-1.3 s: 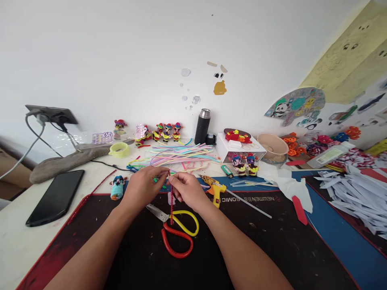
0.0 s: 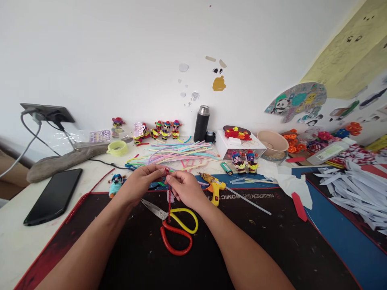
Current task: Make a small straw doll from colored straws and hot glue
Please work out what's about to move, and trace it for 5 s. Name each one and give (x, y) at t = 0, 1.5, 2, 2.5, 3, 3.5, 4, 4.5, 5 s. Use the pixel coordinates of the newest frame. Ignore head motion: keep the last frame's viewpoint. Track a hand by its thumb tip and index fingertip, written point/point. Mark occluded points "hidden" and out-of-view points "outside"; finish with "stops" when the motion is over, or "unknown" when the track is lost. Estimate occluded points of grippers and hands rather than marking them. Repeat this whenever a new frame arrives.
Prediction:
red straw piece: (169, 197) (172, 194) (169, 197) (172, 196) (171, 197) (173, 197) (173, 197) (171, 199) (161, 201)
right hand: (166, 176)/(166, 183) (166, 177)/(168, 180) (166, 176)/(169, 178) (168, 176)/(170, 179) (166, 180)/(168, 182) (167, 178)/(169, 180) (169, 173)/(174, 176) (168, 174)/(173, 178) (163, 176)/(169, 183)

